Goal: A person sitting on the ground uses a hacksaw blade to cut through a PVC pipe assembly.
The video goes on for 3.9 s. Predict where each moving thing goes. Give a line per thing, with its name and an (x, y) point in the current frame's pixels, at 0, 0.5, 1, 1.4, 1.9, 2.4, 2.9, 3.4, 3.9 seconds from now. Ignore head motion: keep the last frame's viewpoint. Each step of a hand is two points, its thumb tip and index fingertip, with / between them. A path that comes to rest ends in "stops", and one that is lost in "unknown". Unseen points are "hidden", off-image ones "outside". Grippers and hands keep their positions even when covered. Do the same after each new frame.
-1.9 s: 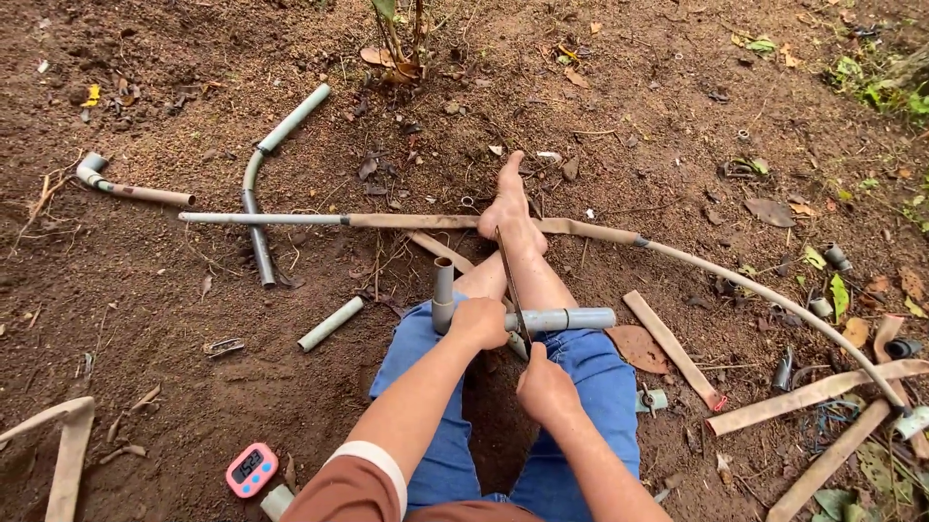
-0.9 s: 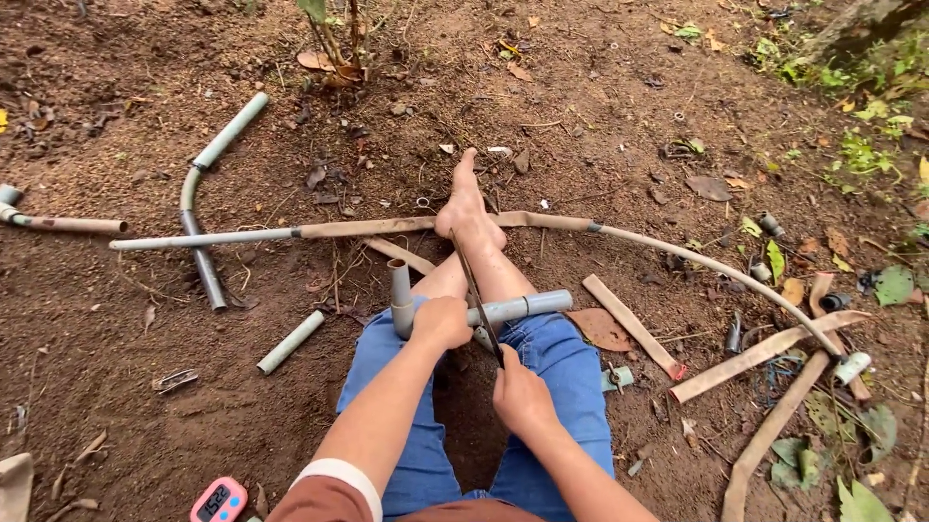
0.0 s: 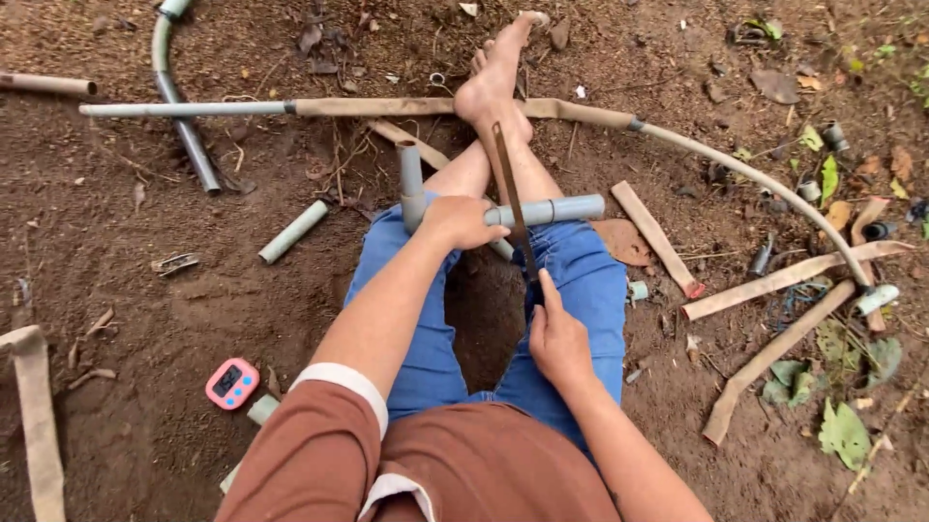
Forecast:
hacksaw blade with black grip: (515, 207) (505, 208) (496, 175) (499, 194) (504, 213) (501, 215) (504, 230) (502, 205) (503, 196)
left hand: (503, 232)/(487, 214) (502, 239)/(491, 215) (494, 233)/(480, 220) (491, 234)/(478, 222) (490, 239)/(478, 228) (483, 238)/(477, 229) (475, 236)/(473, 234) stops
right hand: (541, 312)/(544, 268) (543, 313)/(534, 269) (521, 275)/(516, 229) (521, 301)/(515, 254) (525, 320)/(518, 273) (520, 321)/(512, 274) (545, 337)/(535, 291) (532, 316)/(527, 268) (522, 294)/(519, 247)

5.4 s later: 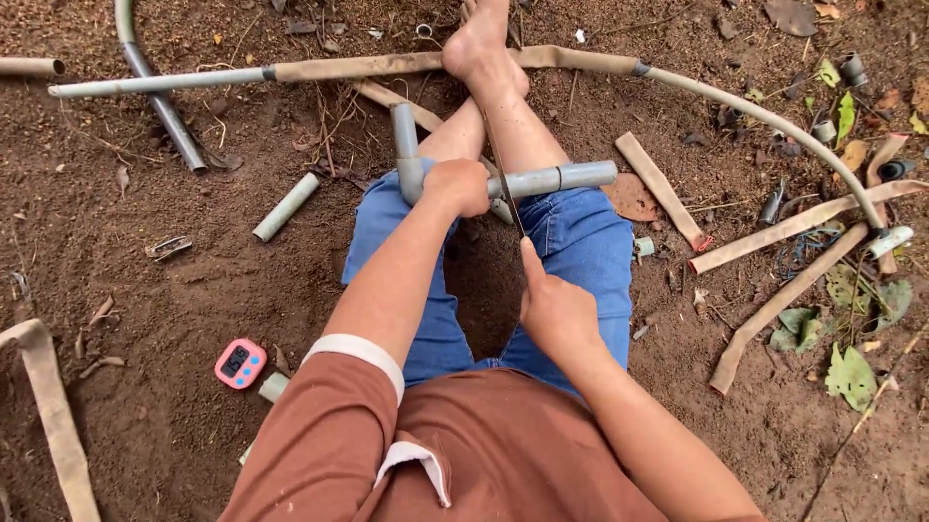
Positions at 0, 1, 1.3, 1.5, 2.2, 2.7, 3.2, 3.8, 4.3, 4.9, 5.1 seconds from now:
hacksaw blade with black grip: (502, 177) (499, 164) (494, 149) (497, 161) (482, 125) (485, 161) (498, 176) (492, 146) (499, 190) (506, 163) (497, 158)
right hand: (537, 290)/(530, 240) (527, 267)/(521, 225) (519, 244)/(514, 202) (522, 255)/(519, 213) (509, 225)/(506, 181) (526, 267)/(519, 220) (516, 261)/(526, 237) (518, 213)/(498, 232) (522, 262)/(511, 286) (527, 254)/(523, 247) (522, 252)/(527, 237)

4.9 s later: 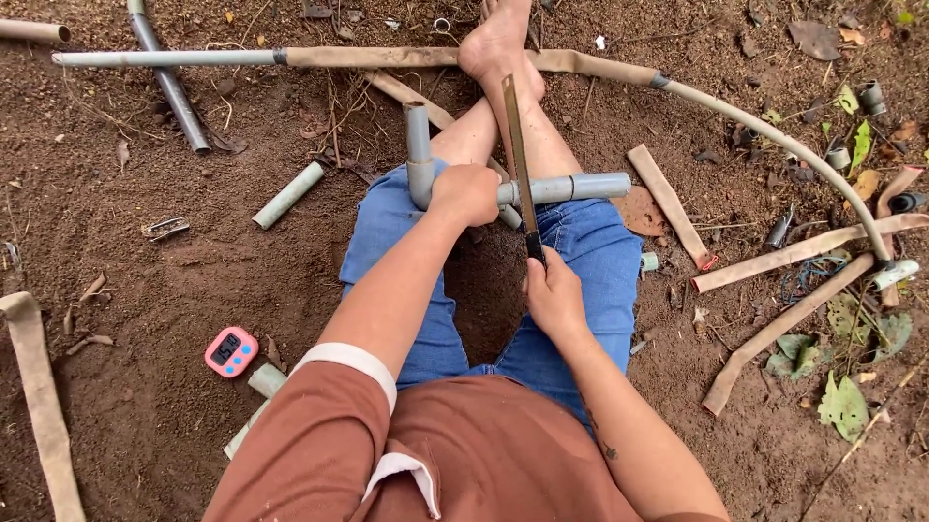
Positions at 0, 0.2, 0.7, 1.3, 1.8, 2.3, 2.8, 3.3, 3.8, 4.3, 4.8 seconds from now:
hacksaw blade with black grip: (520, 168) (512, 162) (509, 156) (510, 136) (511, 149) (511, 148) (503, 140) (506, 153) (507, 182) (518, 197) (514, 194)
right hand: (535, 260)/(530, 253) (531, 258)/(536, 243) (525, 246)/(532, 245) (525, 222)/(532, 216) (530, 237)/(534, 228) (533, 231)/(536, 229) (519, 234)/(521, 225) (524, 243)/(528, 228) (521, 270)/(530, 263) (534, 285)/(542, 262) (540, 292)/(545, 280)

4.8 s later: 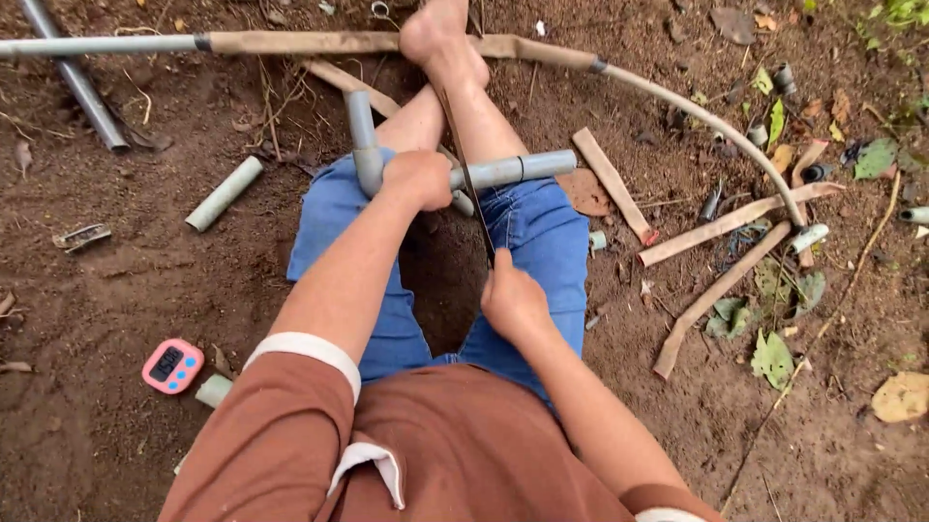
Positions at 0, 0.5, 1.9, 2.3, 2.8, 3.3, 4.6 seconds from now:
hacksaw blade with black grip: (467, 180) (469, 182) (457, 146) (465, 177) (472, 190) (469, 183) (478, 188)
left hand: (435, 193)/(434, 189) (434, 194)/(434, 196) (435, 199)/(434, 198) (429, 192)/(430, 195) (449, 190)/(437, 176) (456, 178)/(444, 168) (443, 189)/(438, 184)
right hand: (499, 275)/(503, 263) (497, 283)/(502, 268) (488, 238)/(488, 229) (498, 272)/(502, 268) (479, 271)/(485, 259) (474, 264)/(480, 253) (496, 280)/(505, 235)

